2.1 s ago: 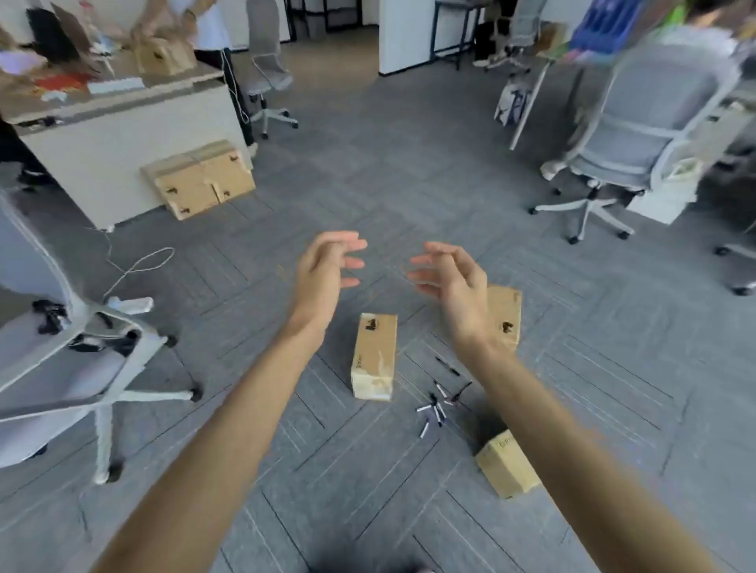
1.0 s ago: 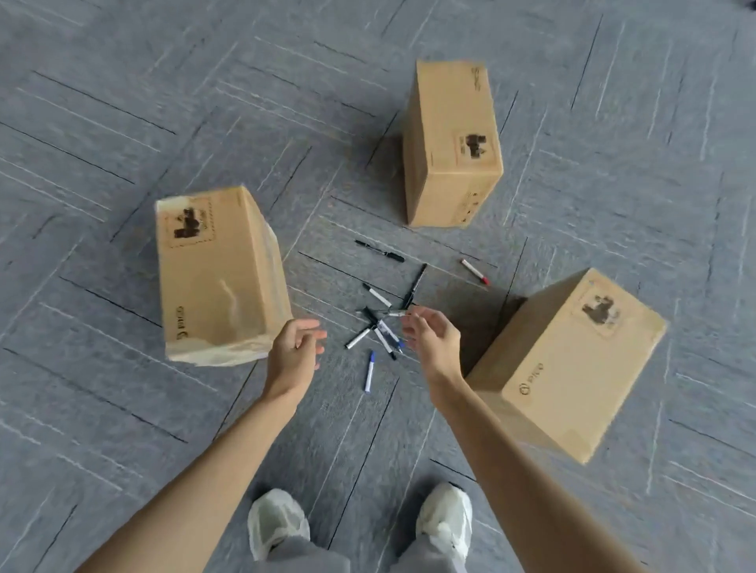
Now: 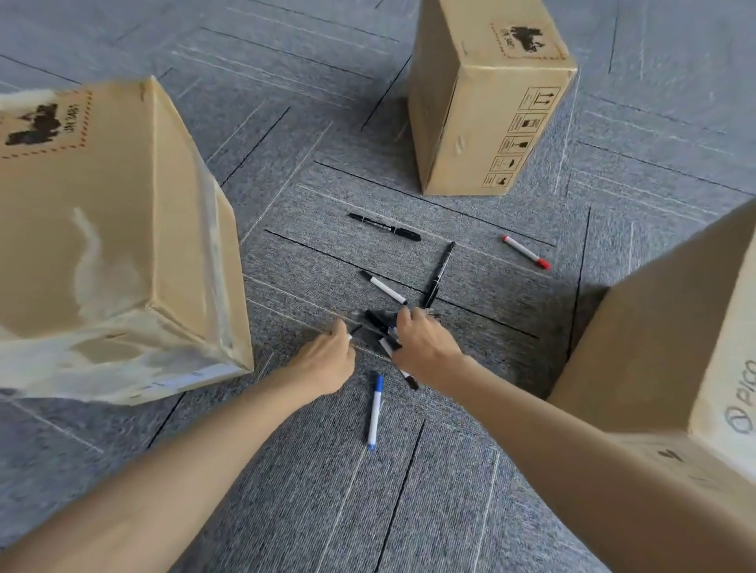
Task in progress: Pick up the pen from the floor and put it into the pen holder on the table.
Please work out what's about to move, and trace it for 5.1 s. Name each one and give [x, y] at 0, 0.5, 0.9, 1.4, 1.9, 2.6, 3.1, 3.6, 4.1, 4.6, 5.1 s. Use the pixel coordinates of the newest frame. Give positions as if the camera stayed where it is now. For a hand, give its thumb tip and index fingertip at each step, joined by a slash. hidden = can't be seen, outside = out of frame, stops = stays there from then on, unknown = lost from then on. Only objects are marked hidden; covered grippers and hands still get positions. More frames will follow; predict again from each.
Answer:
bunch of pens with blue-capped marker: [361, 350] [370, 381] [390, 339] [407, 349] [384, 319] [380, 319] [400, 302] [398, 234] [400, 247] [392, 262] [309, 138]
bunch of pens with red-capped marker: [392, 324] [427, 296] [438, 282] [459, 245] [442, 257] [382, 270] [478, 224] [497, 245] [465, 236] [444, 244] [580, 70]
left hand: [351, 344]/[344, 333] [375, 385]/[361, 365] [368, 344]/[384, 334] [402, 351]/[418, 328] [377, 318]/[368, 311] [371, 311]/[376, 293] [395, 301]/[391, 284] [371, 243]/[384, 235] [370, 254]/[385, 233] [379, 272]/[377, 263] [373, 135]/[360, 149]
right hand: [402, 347]/[399, 316] [427, 314]/[426, 316] [427, 279]/[431, 288] [458, 274]/[453, 274] [440, 264]/[449, 282] [393, 286]/[399, 277] [490, 246]/[482, 236] [510, 266]/[512, 261] [476, 249]/[478, 246] [453, 263]/[451, 260] [506, 140]/[580, 145]

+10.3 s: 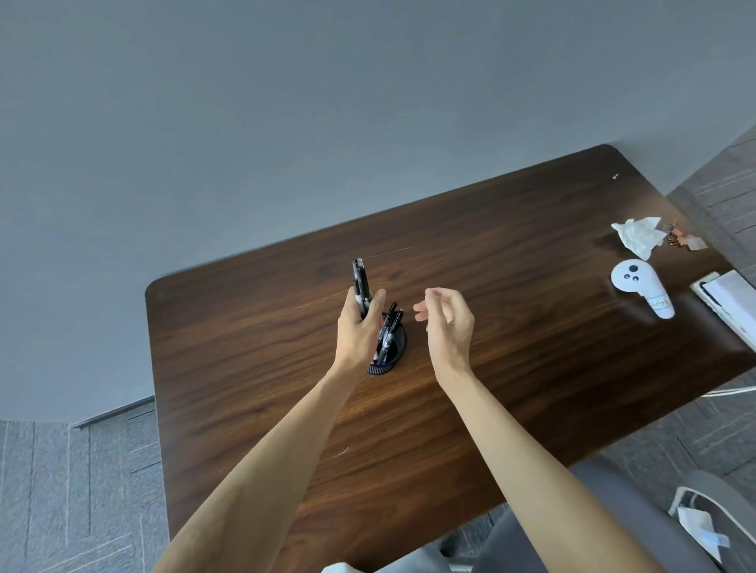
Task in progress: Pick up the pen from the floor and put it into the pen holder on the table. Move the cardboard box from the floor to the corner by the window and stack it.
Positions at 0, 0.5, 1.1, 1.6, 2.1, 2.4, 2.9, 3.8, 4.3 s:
bunch of pens with blue-capped marker: [361, 295] [365, 306] [360, 337] stops
left hand: [382, 290]/[373, 309] [378, 304]/[373, 303] [337, 308]/[349, 300] [252, 349]/[274, 342] [303, 572]/outside outside unknown
right hand: [431, 293]/[425, 294] [438, 310]/[432, 308] [407, 303]/[402, 303] [357, 342]/[353, 338] outside outside unknown

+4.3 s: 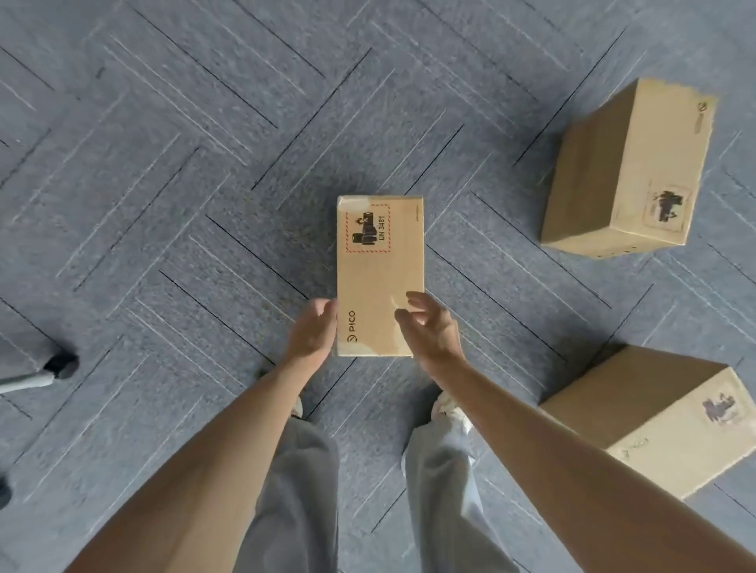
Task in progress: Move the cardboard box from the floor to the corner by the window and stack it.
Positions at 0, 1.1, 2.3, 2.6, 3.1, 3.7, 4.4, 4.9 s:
cardboard box with worn tape: [380, 275] [444, 275] [494, 198] [508, 146] hidden hidden hidden hidden
left hand: [340, 295]/[344, 309] [400, 287]/[387, 279] [468, 151]/[465, 177] unknown
right hand: [397, 311]/[404, 293] [484, 282]/[502, 277] [732, 201]/[729, 162] unknown

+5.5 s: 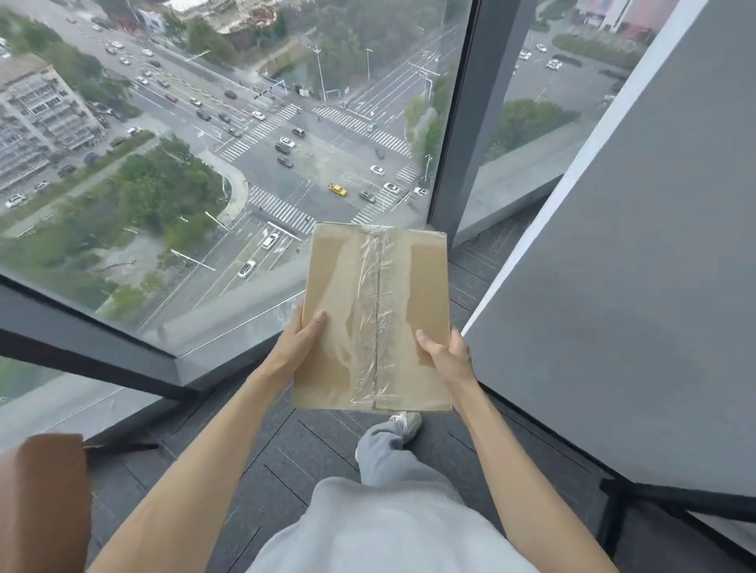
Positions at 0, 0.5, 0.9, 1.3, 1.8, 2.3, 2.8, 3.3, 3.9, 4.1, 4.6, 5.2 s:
cardboard box with worn tape: [376, 317] [409, 235] [427, 231] [445, 248] [452, 266] [463, 265] stops
left hand: [326, 311]/[323, 300] [366, 206]/[369, 210] [398, 202]/[401, 208] [421, 227]/[427, 226] [429, 256]/[436, 255] [439, 261]/[446, 258] [445, 259]/[447, 252] [447, 258]/[449, 250] [451, 218]/[458, 216] [456, 199]/[463, 201] [456, 192]/[469, 197] [461, 421]/[468, 435]
right hand: [415, 334]/[423, 326] [443, 250]/[446, 245] [453, 241]/[459, 246] [457, 251]/[466, 265] [468, 270]/[471, 277] [475, 269]/[478, 275] [475, 267]/[481, 275] [476, 266]/[483, 273] [467, 226]/[466, 226] [475, 203]/[483, 205] [463, 190]/[480, 193] [444, 486]/[471, 502]

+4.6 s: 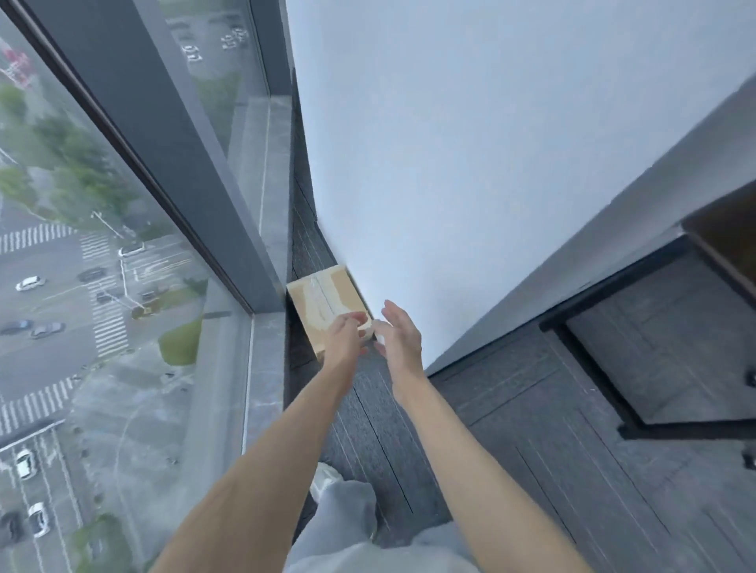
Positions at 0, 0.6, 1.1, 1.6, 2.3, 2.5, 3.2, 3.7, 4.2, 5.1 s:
left hand: [353, 327]/[369, 317] [717, 562]/[717, 554] outside outside outside unknown
right hand: [374, 327]/[380, 305] outside outside outside unknown

